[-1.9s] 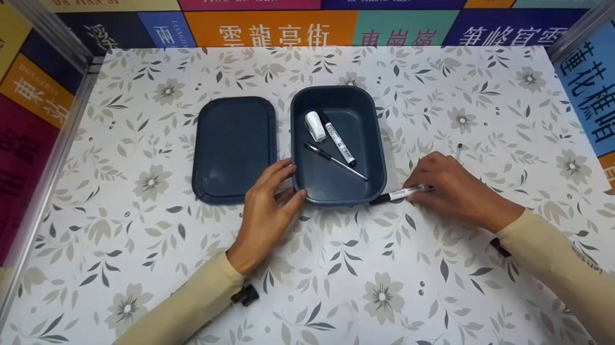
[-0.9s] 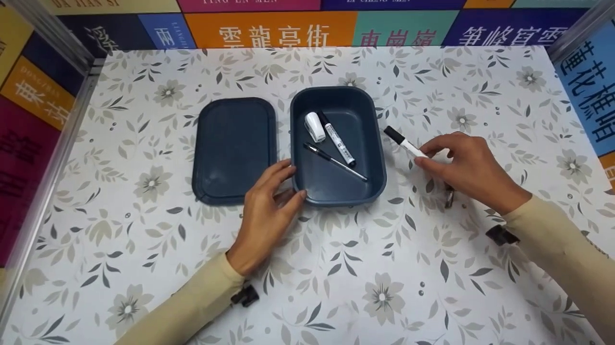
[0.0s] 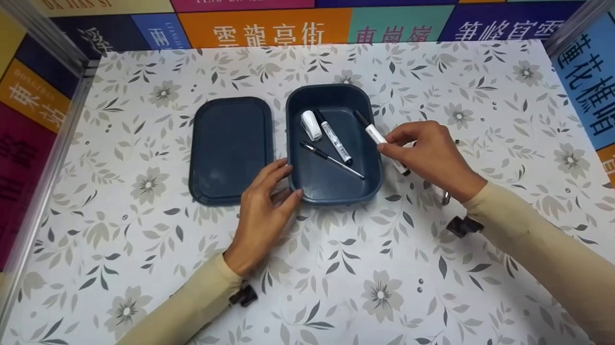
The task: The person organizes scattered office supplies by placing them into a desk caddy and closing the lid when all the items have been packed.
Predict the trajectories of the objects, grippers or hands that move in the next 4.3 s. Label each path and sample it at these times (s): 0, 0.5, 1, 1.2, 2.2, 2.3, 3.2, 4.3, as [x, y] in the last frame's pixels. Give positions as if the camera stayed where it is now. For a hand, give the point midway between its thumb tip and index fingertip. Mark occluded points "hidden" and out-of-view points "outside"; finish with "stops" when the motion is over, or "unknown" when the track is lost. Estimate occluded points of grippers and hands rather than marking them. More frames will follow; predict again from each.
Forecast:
white marker with black cap: [381, 142] [363, 140] [352, 139] [345, 141] [324, 157] [324, 157] [327, 171] [327, 171]
right hand: [385, 142] [369, 140] [362, 141] [356, 145] [337, 158] [337, 158] [350, 144] [376, 136]

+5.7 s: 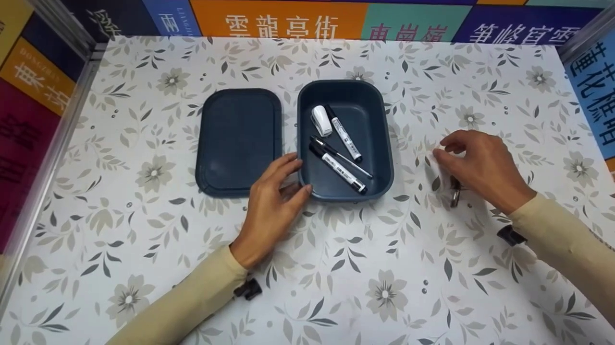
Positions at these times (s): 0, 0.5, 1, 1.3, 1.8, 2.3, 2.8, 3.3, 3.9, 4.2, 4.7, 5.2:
clear pen with black grip: [456, 186] [456, 186] [463, 173] [464, 173] [457, 168] [443, 158] [427, 153] [415, 148] [405, 142] [396, 139] [384, 135] [380, 127]
right hand: [443, 146] [460, 152] [467, 158] [465, 165] [458, 158] [444, 149] [427, 146] [417, 142] [406, 136] [398, 133] [383, 130] [379, 122]

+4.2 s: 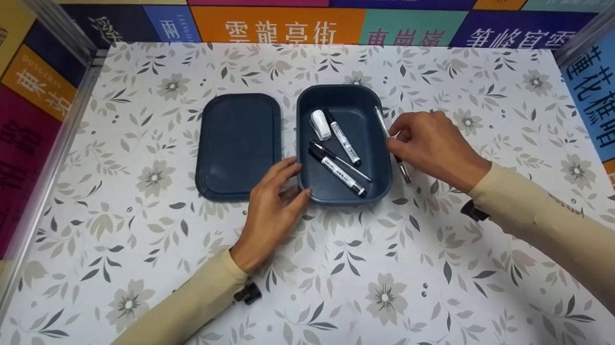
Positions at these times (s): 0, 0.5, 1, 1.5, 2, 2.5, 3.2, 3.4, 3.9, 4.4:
clear pen with black grip: [392, 145] [379, 141] [375, 133] [371, 128] [354, 143] stops
left hand: [311, 174] [311, 175] [311, 175] [311, 174] [311, 174] [311, 173] [296, 166] [285, 165] [257, 168] [231, 169]
right hand: [396, 136] [381, 134] [378, 126] [374, 119] [377, 116] [371, 124] [336, 146] [323, 159] [281, 203] [274, 185]

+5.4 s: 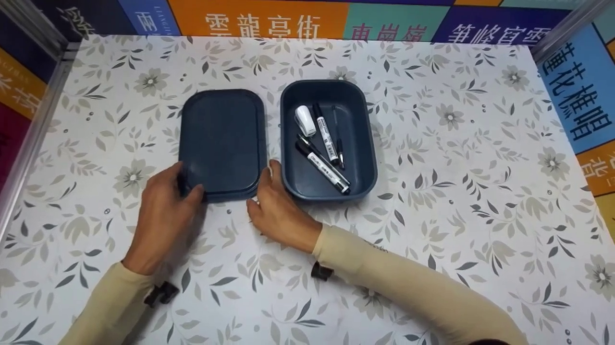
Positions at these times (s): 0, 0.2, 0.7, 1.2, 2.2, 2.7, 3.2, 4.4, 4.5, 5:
dark blue plastic lid: [222, 145] [222, 144] [208, 148] [202, 141] [236, 130] [272, 121] [308, 114] [350, 110] [349, 111] [342, 118]
left hand: [198, 170] [187, 168] [169, 174] [162, 175] [193, 167] [226, 156] [263, 152] [325, 134] [328, 122] [355, 77]
right hand: [265, 176] [266, 175] [254, 175] [249, 174] [289, 162] [324, 157] [362, 149] [398, 127] [396, 129] [380, 134]

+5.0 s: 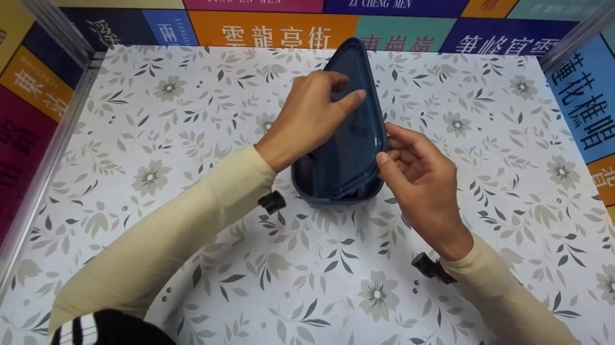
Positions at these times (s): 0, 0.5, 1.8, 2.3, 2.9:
dark blue plastic lid: [350, 121] [347, 124] [342, 122] [338, 133] [336, 141]
left hand: [363, 83] [368, 100] [315, 92] [303, 115] [302, 131]
right hand: [387, 137] [371, 142] [390, 125] [383, 133] [380, 134]

